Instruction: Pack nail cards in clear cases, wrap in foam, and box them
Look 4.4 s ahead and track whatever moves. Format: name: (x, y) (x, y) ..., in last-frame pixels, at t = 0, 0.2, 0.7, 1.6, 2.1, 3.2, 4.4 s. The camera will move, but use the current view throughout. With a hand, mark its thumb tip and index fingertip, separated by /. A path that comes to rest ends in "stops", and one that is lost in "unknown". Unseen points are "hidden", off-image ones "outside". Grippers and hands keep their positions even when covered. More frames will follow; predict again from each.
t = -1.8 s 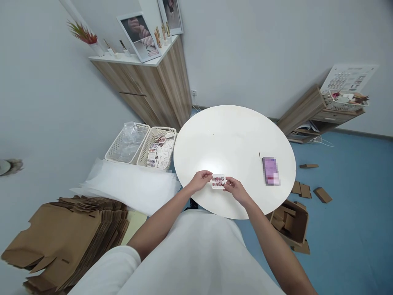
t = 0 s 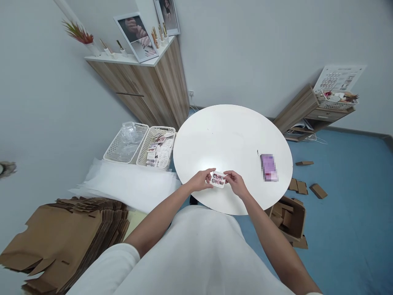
white card of press-on nails: (218, 179) (219, 179) (211, 173) (193, 170) (191, 169) (183, 159) (183, 157)
left hand: (214, 188)/(218, 170) (215, 187)/(218, 171) (207, 182)/(206, 168) (188, 176)/(188, 166) (188, 177)/(187, 167) (180, 166)/(177, 156) (135, 200)/(133, 192)
right hand: (226, 177)/(224, 174) (226, 180)/(226, 173) (217, 182)/(217, 168) (198, 176)/(198, 165) (192, 177)/(196, 167) (183, 166)/(189, 157) (148, 178)/(151, 176)

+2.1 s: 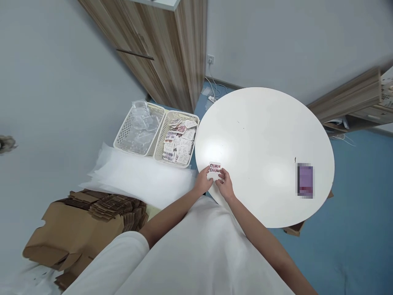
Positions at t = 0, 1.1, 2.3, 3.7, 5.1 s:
white card of press-on nails: (215, 170) (206, 157) stops
clear hinged plastic case: hidden hidden hidden (148, 126) (251, 216)
left hand: (211, 179)/(210, 166) (203, 166)/(200, 152) (157, 207)/(154, 196) (150, 136)/(144, 126) (249, 213)/(249, 208)
right hand: (217, 182)/(222, 169) (209, 168)/(214, 156) (173, 186)/(175, 180) (157, 128)/(155, 119) (263, 215)/(261, 201)

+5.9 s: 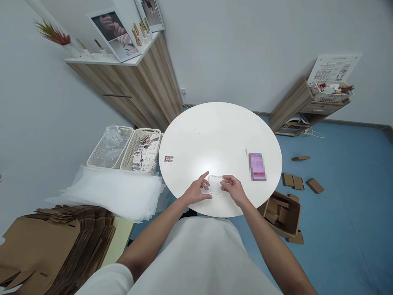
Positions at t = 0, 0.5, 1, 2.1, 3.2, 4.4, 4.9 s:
clear hinged plastic case: (216, 183) (210, 182) (212, 182) (215, 182) (217, 179) (215, 174) (215, 174)
left hand: (213, 198)/(210, 173) (208, 194)/(209, 174) (208, 195)/(208, 172) (212, 193)/(209, 182) (208, 191)/(207, 181) (165, 163)/(168, 157) (167, 167)/(171, 156)
right hand: (223, 182)/(223, 178) (214, 196)/(212, 182) (213, 193)/(215, 181) (220, 190)/(222, 181) (223, 185)/(227, 177) (175, 166)/(176, 156) (177, 168)/(179, 158)

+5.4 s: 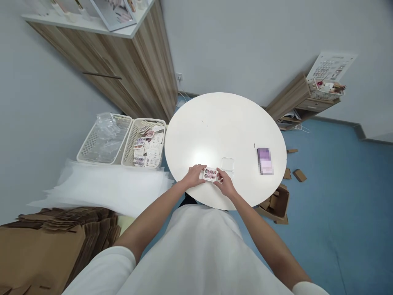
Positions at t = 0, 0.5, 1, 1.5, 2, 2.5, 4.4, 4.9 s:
white card of press-on nails: (210, 174) (228, 178) (228, 177) (227, 178) (234, 179) (238, 181) (178, 156) (176, 149)
clear hinged plastic case: (228, 166) (228, 166) (229, 170) (227, 173) (234, 174) (238, 176) (178, 156) (176, 149)
left hand: (206, 181)/(208, 167) (224, 185)/(224, 172) (223, 184)/(224, 171) (222, 183)/(220, 175) (229, 181)/(226, 174) (232, 181)/(228, 175) (176, 162)/(173, 156) (176, 160)/(171, 151)
right hand: (215, 182)/(217, 168) (233, 185)/(232, 172) (232, 184)/(231, 171) (233, 185)/(232, 174) (245, 174)/(239, 172) (247, 173)/(244, 170) (185, 163)/(185, 156) (180, 156)/(179, 153)

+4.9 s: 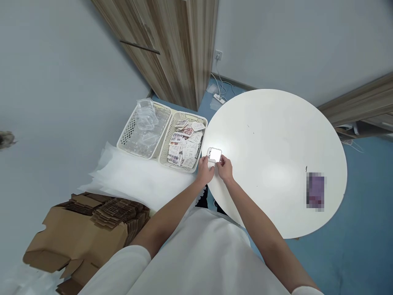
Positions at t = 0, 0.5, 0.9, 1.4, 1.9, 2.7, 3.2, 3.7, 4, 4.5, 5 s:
white foam sheet: (144, 178) (144, 178) (144, 178) (144, 178) (144, 178) (151, 182) (150, 184) (145, 187) (148, 196) (209, 205) (267, 201)
left hand: (213, 167)/(208, 155) (213, 170)/(207, 156) (214, 180)/(207, 166) (206, 209)/(199, 194) (181, 204)/(172, 193) (169, 201)/(161, 189) (170, 201)/(163, 189) (168, 199)/(158, 188) (161, 199)/(148, 189) (196, 202)/(193, 187) (253, 210)/(244, 187)

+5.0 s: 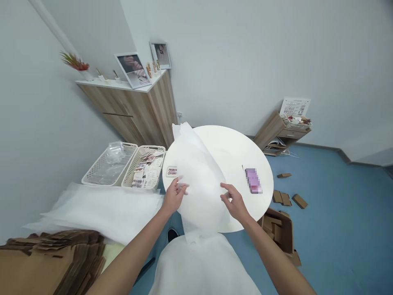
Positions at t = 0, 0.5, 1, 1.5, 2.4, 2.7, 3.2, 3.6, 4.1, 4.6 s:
white card of press-on nails: (173, 171) (173, 171) (173, 171) (173, 171) (173, 171) (173, 171) (173, 171) (173, 172) (174, 171) (193, 175)
clear hinged plastic case: (173, 171) (173, 171) (173, 171) (173, 171) (173, 171) (173, 171) (173, 171) (173, 172) (174, 171) (193, 175)
white foam sheet: (200, 182) (219, 179) (220, 183) (218, 186) (220, 183) stops
left hand: (186, 186)/(183, 176) (209, 190)/(204, 179) (209, 189)/(207, 180) (207, 188)/(202, 177) (206, 218)/(210, 207) (209, 213)/(211, 202) (170, 188)/(167, 184) (174, 173)/(169, 170) (173, 173)/(168, 169) (189, 177)/(186, 170)
right hand: (224, 196)/(221, 185) (236, 205)/(235, 194) (231, 201)/(232, 192) (228, 201)/(230, 191) (231, 219)/(227, 208) (228, 211)/(226, 205) (193, 186)/(193, 183) (177, 176)/(179, 171) (178, 173)/(180, 167) (200, 180)/(201, 170)

